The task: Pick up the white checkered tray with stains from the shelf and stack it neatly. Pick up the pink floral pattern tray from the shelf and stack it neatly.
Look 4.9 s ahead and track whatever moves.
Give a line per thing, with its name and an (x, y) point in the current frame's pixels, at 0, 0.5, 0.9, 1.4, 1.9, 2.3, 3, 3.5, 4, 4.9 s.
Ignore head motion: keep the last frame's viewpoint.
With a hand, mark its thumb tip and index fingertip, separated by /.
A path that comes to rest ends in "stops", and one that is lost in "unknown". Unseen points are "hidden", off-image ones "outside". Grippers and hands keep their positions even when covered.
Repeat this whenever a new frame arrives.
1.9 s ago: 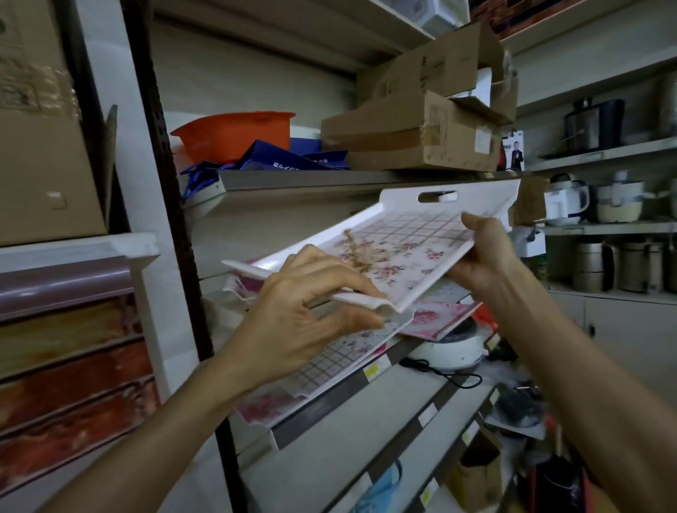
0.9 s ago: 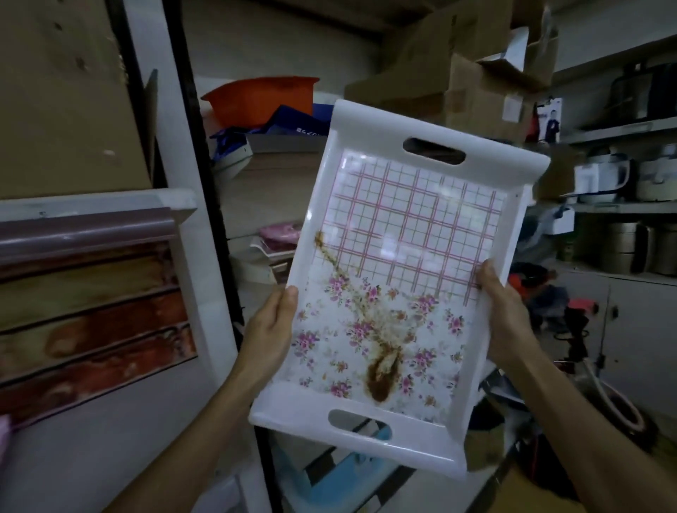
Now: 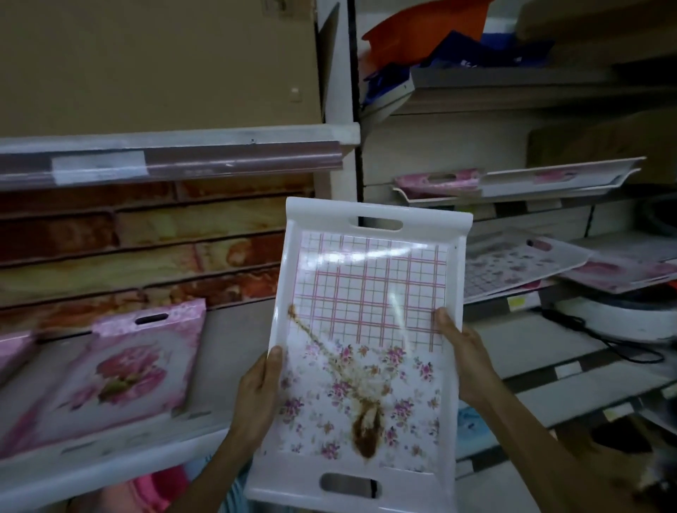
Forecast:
stained white checkered tray: (365, 349) (259, 348) (172, 337) (113, 341) (131, 362) (136, 373) (147, 358) stops
pink floral tray: (497, 181) (497, 181) (497, 181) (497, 181) (497, 181) (497, 181) (497, 181) (497, 181) (497, 181) (529, 148)
left hand: (279, 349)/(297, 354) (159, 354)/(165, 368) (57, 345)/(77, 346) (10, 359)/(14, 341) (36, 378)/(45, 371) (43, 388)/(54, 387) (68, 335)/(78, 331) (200, 291)/(211, 287) (373, 224)/(384, 223) (456, 196)/(465, 206)
right hand: (437, 312)/(419, 314) (305, 298)/(297, 305) (201, 306)/(201, 299) (156, 341)/(151, 317) (170, 362)/(169, 340) (176, 370)/(175, 354) (205, 313)/(207, 313) (311, 276)/(304, 277) (481, 225)/(474, 229) (562, 154)/(563, 160)

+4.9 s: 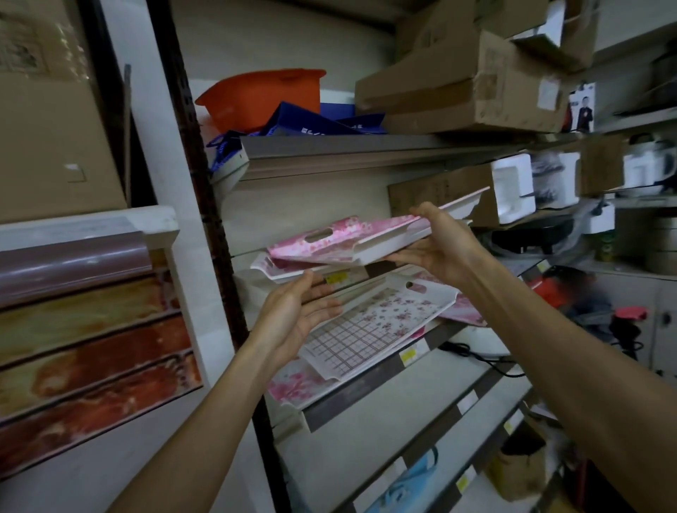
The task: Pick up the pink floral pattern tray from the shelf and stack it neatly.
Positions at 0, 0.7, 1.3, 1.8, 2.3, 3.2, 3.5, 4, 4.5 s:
pink floral tray: (354, 238) (397, 242) (376, 339) (328, 386) (237, 503) outside outside outside outside
left hand: (315, 273)/(329, 279) (344, 270)/(344, 259) (296, 347)/(304, 323) (219, 432)/(227, 390) outside unknown
right hand: (405, 219)/(409, 221) (542, 202)/(462, 219) (467, 249)/(433, 268) (415, 301)/(393, 320) (319, 414)/(293, 449) outside outside outside outside

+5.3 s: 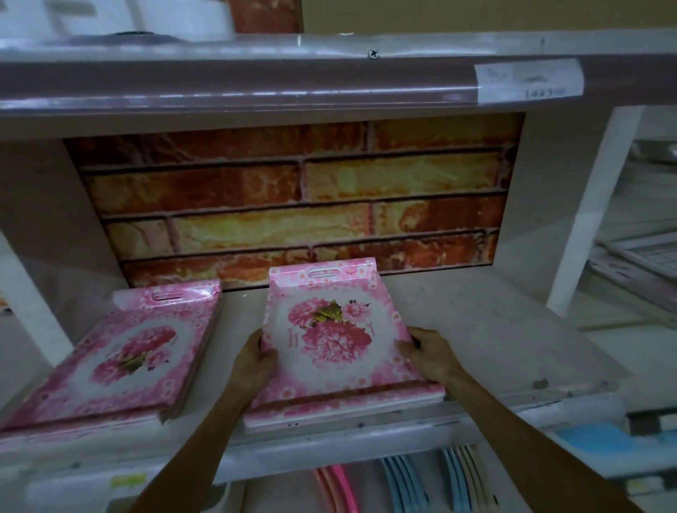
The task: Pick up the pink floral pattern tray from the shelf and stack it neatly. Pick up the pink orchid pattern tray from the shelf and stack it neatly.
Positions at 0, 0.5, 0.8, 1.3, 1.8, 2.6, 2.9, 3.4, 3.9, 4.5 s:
pink floral tray: (332, 338) (345, 323) stops
left hand: (274, 351)/(274, 332) (279, 291)/(286, 281) (378, 264)/(388, 257) (658, 249)/outside outside outside outside outside outside outside
right hand: (399, 341)/(395, 332) (417, 320)/(417, 319) (514, 301)/(506, 299) outside outside outside outside outside outside unknown

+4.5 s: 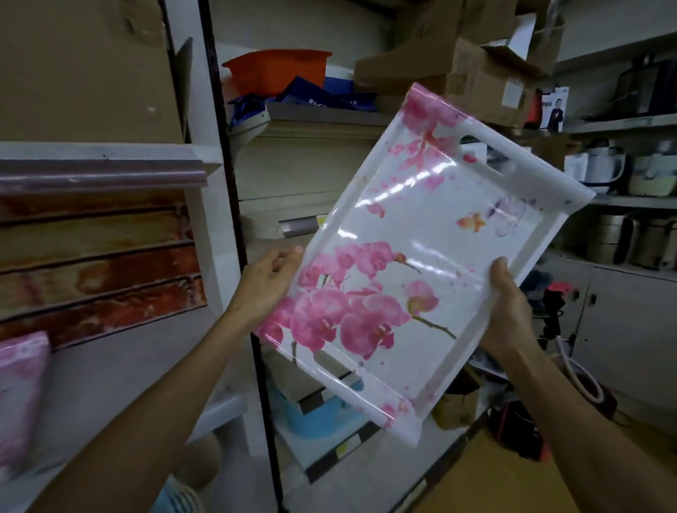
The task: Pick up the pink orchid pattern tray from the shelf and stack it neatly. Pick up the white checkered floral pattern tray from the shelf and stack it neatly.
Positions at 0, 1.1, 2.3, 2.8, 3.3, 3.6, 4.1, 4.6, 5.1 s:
pink orchid tray: (413, 264) (220, 395) outside outside outside outside outside stops
left hand: (297, 245)/(301, 251) (70, 427)/(99, 456) outside outside outside outside outside (138, 376)/(154, 375) (284, 310)/(294, 308)
right hand: (500, 256)/(477, 257) (268, 328)/(266, 334) outside outside (3, 425)/(5, 402) (1, 426)/(8, 413) (90, 335)/(81, 335) (245, 301)/(233, 301) (363, 290)/(355, 288)

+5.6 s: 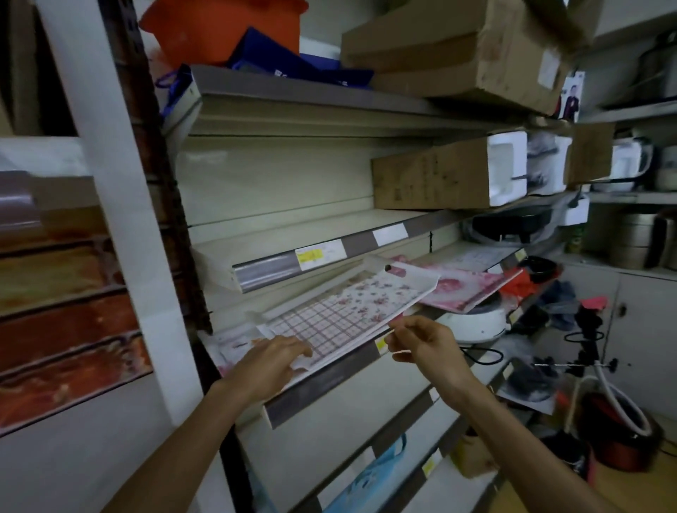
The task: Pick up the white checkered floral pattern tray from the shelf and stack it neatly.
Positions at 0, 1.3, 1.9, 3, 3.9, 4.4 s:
white checkered floral tray: (347, 309) (365, 303) (410, 382) outside hidden outside
left hand: (299, 364)/(309, 354) (345, 322)/(353, 330) (323, 364)/(335, 392) outside unknown
right hand: (398, 327)/(390, 330) (409, 296)/(401, 300) (479, 350)/(464, 362) (360, 474)/(334, 493) unknown

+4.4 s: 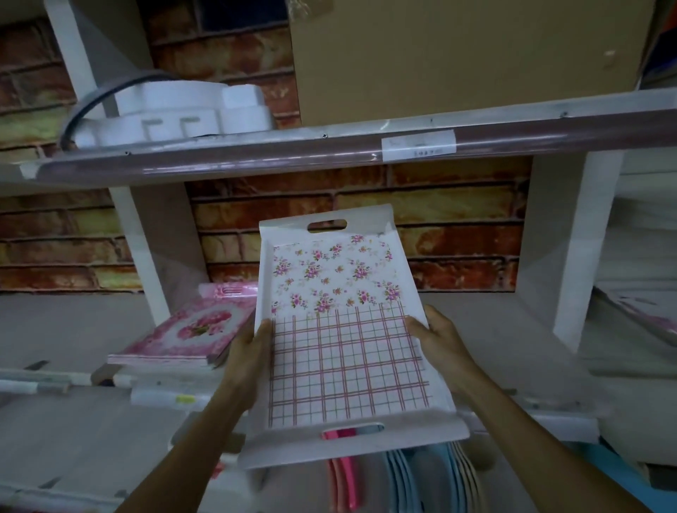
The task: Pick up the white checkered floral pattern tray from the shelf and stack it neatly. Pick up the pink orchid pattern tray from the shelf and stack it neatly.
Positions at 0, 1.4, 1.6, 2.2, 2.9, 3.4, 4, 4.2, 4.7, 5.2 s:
white checkered floral tray: (344, 323) (347, 330) (349, 333) (349, 336) (356, 328) (356, 328) (356, 328) (356, 328) hidden hidden
pink orchid tray: (645, 307) (645, 307) (645, 307) (645, 307) (645, 307) (645, 307) (645, 307) (645, 307) outside outside
left hand: (274, 319)/(283, 327) (292, 315)/(296, 314) (293, 318)/(296, 318) (292, 318)/(291, 311) (407, 280)/(419, 283) (642, 322)/(669, 327) outside (667, 333)/outside (674, 319)/outside outside
right hand: (407, 319)/(400, 308) (394, 322)/(387, 318) (395, 323)/(388, 321) (393, 314)/(389, 320) (505, 270)/(498, 267) outside outside outside outside outside

